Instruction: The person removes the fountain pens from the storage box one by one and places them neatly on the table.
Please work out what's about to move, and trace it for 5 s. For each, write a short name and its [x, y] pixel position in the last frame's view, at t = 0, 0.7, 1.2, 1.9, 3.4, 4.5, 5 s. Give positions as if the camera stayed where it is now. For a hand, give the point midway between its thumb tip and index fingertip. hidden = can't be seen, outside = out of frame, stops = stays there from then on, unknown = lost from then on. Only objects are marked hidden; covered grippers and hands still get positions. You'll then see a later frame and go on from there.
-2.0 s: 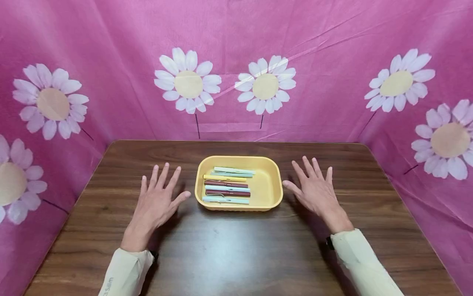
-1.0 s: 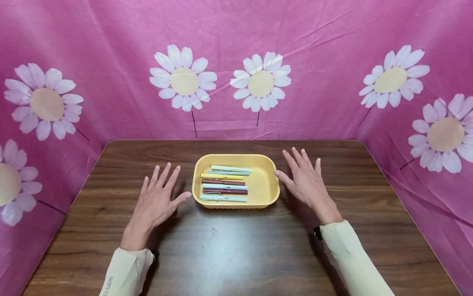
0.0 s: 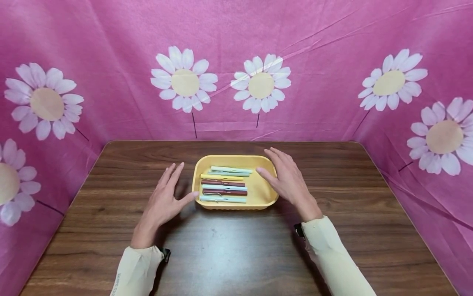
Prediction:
light blue fountain pen: [223, 199] [223, 199] [223, 199] [223, 200] [230, 192] [239, 178] [246, 171]
right hand: [266, 160] [242, 181] [233, 199] [232, 202] [241, 196] [252, 181] [261, 174]

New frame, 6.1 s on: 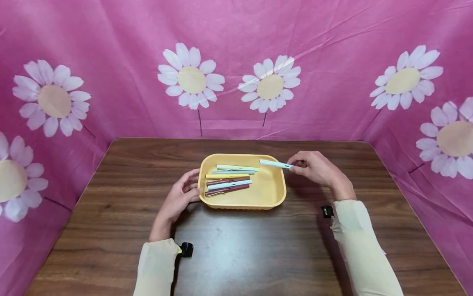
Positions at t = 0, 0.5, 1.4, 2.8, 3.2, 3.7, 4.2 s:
light blue fountain pen: [280, 165] [290, 164] [304, 165] stops
right hand: [295, 168] [305, 166] [317, 167] [316, 165] [309, 159] [297, 158] [283, 159]

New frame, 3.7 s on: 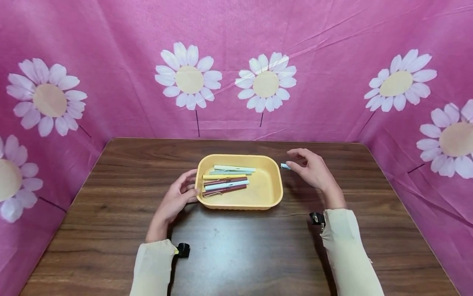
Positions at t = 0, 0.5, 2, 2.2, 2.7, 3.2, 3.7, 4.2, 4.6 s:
dark red fountain pen: [225, 191] [225, 191] [225, 191] [225, 191] [225, 193] [225, 197] [226, 193] [226, 187] [232, 180]
right hand: [294, 159] [280, 160] [232, 190] [232, 193] [232, 195] [233, 198] [235, 197] [235, 190] [241, 184]

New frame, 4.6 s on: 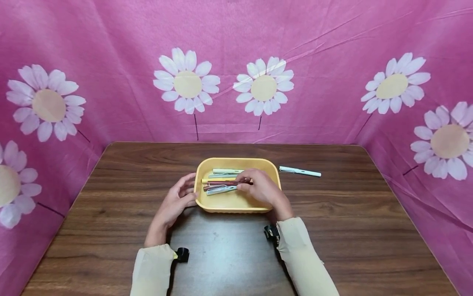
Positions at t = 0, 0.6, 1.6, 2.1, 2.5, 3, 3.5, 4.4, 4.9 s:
dark red fountain pen: [231, 183] [245, 176] [271, 171] [279, 171] [283, 171] [289, 171] [295, 170] [300, 174] [299, 175]
right hand: [240, 187] [256, 180] [282, 174] [290, 174] [294, 174] [299, 175] [305, 173] [310, 177] [310, 178]

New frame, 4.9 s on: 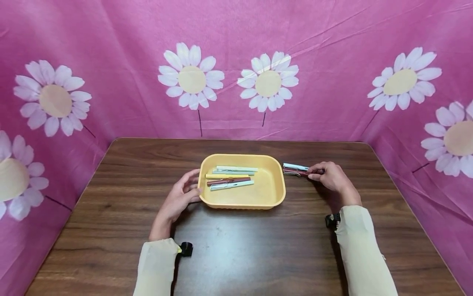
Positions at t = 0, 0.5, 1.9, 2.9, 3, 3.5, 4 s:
right hand: [315, 175] [314, 174] [306, 161] [275, 157] [272, 158] [257, 165] [250, 168]

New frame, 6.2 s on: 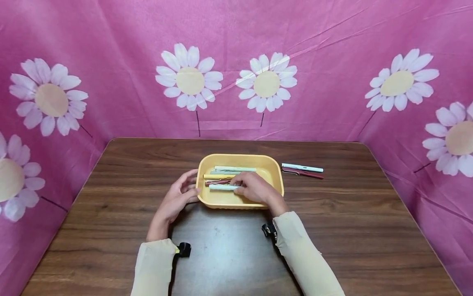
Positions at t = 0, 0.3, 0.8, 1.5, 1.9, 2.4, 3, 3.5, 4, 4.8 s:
light blue fountain pen: [231, 187] [231, 185] [234, 179] [248, 171] [258, 169] [270, 168] [280, 168] [284, 168] [298, 169] [303, 176]
right hand: [236, 190] [237, 187] [241, 183] [257, 173] [267, 171] [279, 171] [290, 171] [294, 173] [306, 172] [312, 178]

